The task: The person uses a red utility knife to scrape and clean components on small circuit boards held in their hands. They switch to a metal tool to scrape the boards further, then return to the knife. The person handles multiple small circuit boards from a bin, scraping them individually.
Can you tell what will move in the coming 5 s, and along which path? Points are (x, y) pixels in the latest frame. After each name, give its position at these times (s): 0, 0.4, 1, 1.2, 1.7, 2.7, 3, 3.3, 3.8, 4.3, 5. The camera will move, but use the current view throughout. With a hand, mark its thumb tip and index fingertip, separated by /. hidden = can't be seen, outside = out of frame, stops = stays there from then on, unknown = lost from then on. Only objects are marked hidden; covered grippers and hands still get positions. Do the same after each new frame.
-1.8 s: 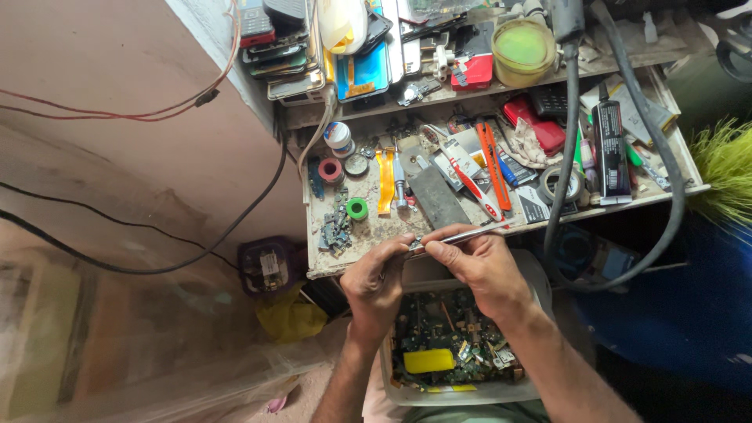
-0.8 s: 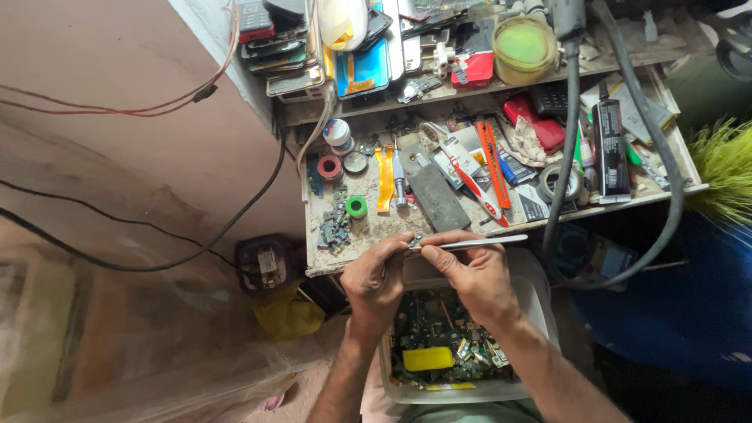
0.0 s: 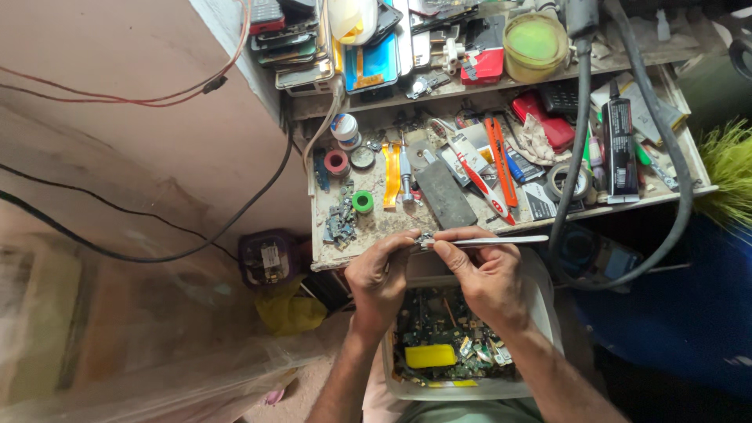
metal tweezers: (488, 241) (481, 250) (460, 244) (483, 241) (484, 250) (474, 243) (484, 245) (474, 258) (476, 243) (488, 247) (526, 158)
left hand: (408, 245)/(409, 238) (409, 246)/(409, 238) (406, 245)/(408, 240) (408, 246)/(408, 239) (409, 246)/(409, 240) (406, 248)/(408, 241) (405, 246)/(408, 239) (406, 245)/(408, 241) (407, 248)/(411, 242) (409, 249)/(409, 241) (442, 354)/(439, 348)
right hand: (439, 246)/(437, 240) (433, 250)/(431, 242) (435, 255)/(429, 248) (443, 252)/(439, 244) (438, 252)/(435, 243) (444, 251)/(437, 245) (438, 249)/(435, 241) (430, 253)/(431, 243) (436, 251)/(431, 242) (457, 254)/(450, 247) (512, 187)/(531, 171)

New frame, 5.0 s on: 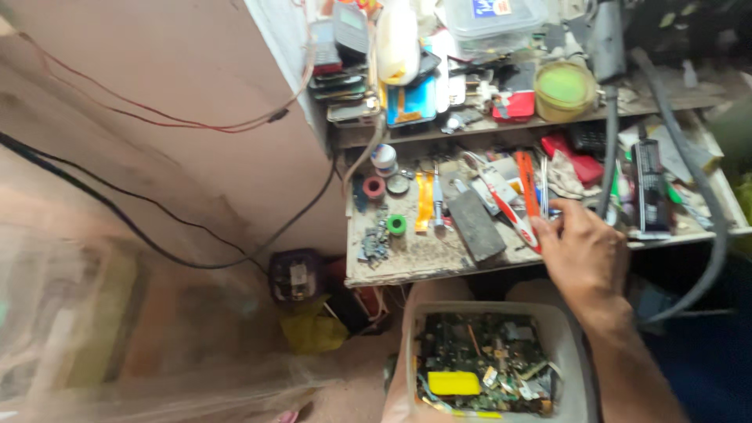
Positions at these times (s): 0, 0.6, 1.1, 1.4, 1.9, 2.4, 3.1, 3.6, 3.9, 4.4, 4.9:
small circuit board: (452, 254) (453, 241) (445, 247) (441, 246) (439, 239) (438, 245) (437, 243) (437, 245) (433, 243) (438, 244) (538, 211)
red and white toothbrush: (509, 214) (504, 212) (501, 210) (496, 238) (474, 268) (469, 262) (468, 263) (474, 260) (511, 246) (522, 190) (560, 173)
left hand: (466, 370)/(464, 363) (446, 247)/(448, 226) (440, 243)/(445, 228) (434, 241)/(440, 227) (432, 241)/(436, 225) (429, 242)/(432, 225) (428, 240)/(431, 222) (427, 241)/(433, 224) (428, 241)/(430, 222) (432, 242)/(425, 218) (495, 154)/(489, 129)
right hand: (533, 221)/(551, 207) (465, 264)/(464, 248) (502, 215)/(515, 209) (504, 262)/(508, 241) (486, 302)/(481, 274) (481, 298)/(476, 270) (486, 302)/(478, 272) (484, 292)/(479, 264) (524, 283)/(521, 259) (502, 226)/(506, 199) (538, 229)/(538, 212)

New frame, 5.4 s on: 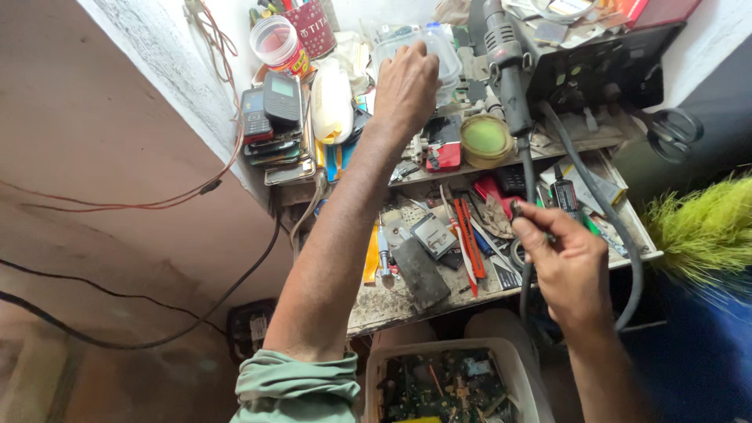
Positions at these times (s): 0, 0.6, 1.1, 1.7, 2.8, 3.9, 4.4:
clear plastic container lid with label: (421, 56) (385, 19) hidden hidden hidden hidden hidden
yellow rectangular piece: (421, 419) (421, 419) (421, 419) outside (461, 371) stops
left hand: (440, 80)/(427, 73) (404, 48)/(395, 52) (389, 164)/(381, 153) outside/(388, 415) outside/(411, 420) (415, 419)/(420, 406) (435, 420)/(436, 401)
right hand: (516, 226)/(518, 207) (444, 54)/(440, 37) (513, 309)/(506, 295) outside (469, 405)/(475, 396) outside/(449, 422) (462, 416)/outside

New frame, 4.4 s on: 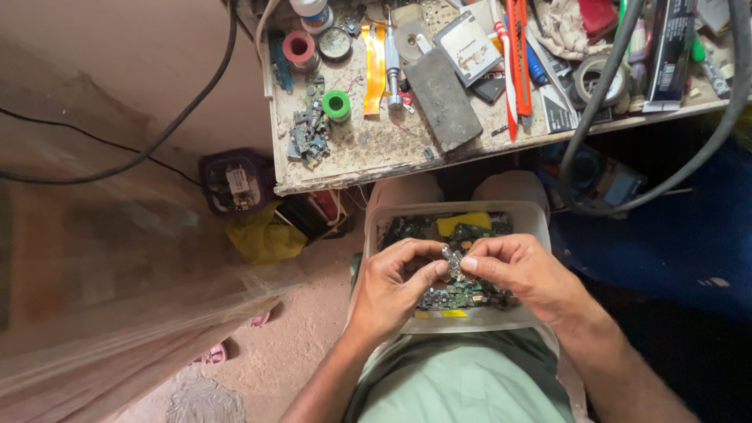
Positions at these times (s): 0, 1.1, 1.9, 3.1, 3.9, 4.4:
small circuit board: (454, 262) (446, 256) (442, 253) (440, 256) (438, 258) (423, 242)
left hand: (443, 266)/(445, 247) (446, 273)/(437, 262) (437, 267)/(437, 258) (435, 270)/(440, 259) (438, 268)/(421, 250) (418, 253)/(412, 230)
right hand: (469, 264)/(467, 273) (463, 248)/(446, 237) (457, 246)/(438, 234) (454, 246)/(434, 236) (450, 248)/(430, 238) (442, 260)/(431, 267)

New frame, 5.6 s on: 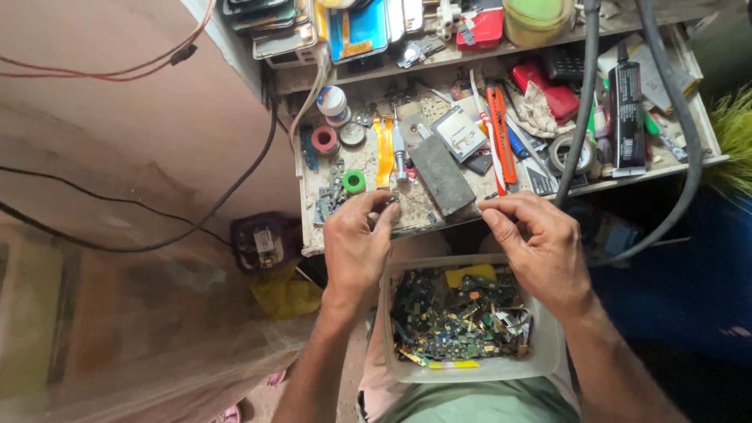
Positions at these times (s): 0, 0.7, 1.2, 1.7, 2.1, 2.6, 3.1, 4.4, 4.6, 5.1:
red and white toothbrush: (491, 141) (490, 134) (499, 133) (462, 206) (429, 252) (426, 244) (432, 243) (498, 151) stops
small circuit board: (389, 202) (392, 202) (395, 207) (389, 217) (389, 219) (392, 217) (396, 215) (390, 208) (390, 205) (385, 211)
red-orange utility knife: (502, 135) (502, 135) (502, 135) (502, 135) (502, 135) (502, 135) (502, 135) (502, 135) (514, 134) (507, 178)
left hand: (395, 207)/(388, 196) (400, 214)/(386, 203) (398, 216)/(395, 202) (393, 223)/(389, 197) (397, 230)/(393, 203) (396, 229)/(390, 200) (397, 225)/(393, 198) (396, 216)/(387, 205) (393, 216)/(385, 203) (436, 343)/(426, 338)
right hand: (488, 214)/(488, 204) (499, 162)/(515, 148) (496, 161)/(513, 141) (484, 235)/(484, 210) (460, 292)/(443, 257) (455, 288)/(440, 254) (460, 277)/(447, 244) (520, 165)/(533, 153) (521, 163)/(535, 140) (476, 191)/(480, 184)

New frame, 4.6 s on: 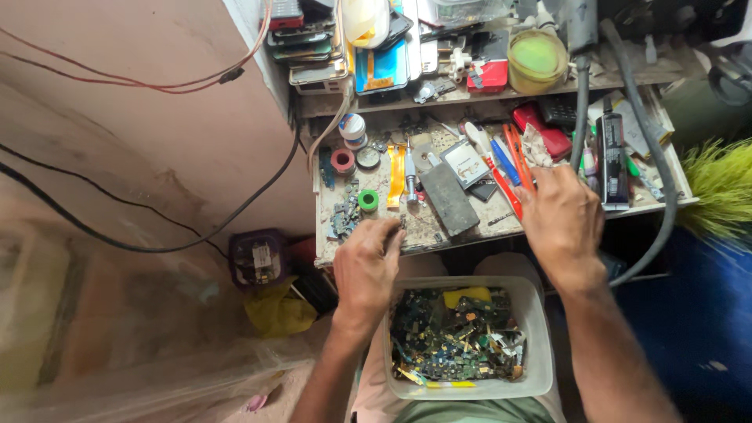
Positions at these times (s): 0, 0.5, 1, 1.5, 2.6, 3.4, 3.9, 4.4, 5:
red-orange utility knife: (519, 162) (516, 191) (457, 227) (465, 225) (434, 215) stops
left hand: (402, 234)/(395, 222) (446, 346)/(438, 340) (470, 403)/(472, 389) (405, 250)/(396, 228) (400, 236)/(389, 226) stops
right hand: (517, 192)/(530, 173) (479, 215)/(482, 208) (436, 227)/(436, 204) (434, 238)/(434, 223) (438, 249)/(433, 232) (434, 246)/(432, 226) (437, 248)/(432, 232) stops

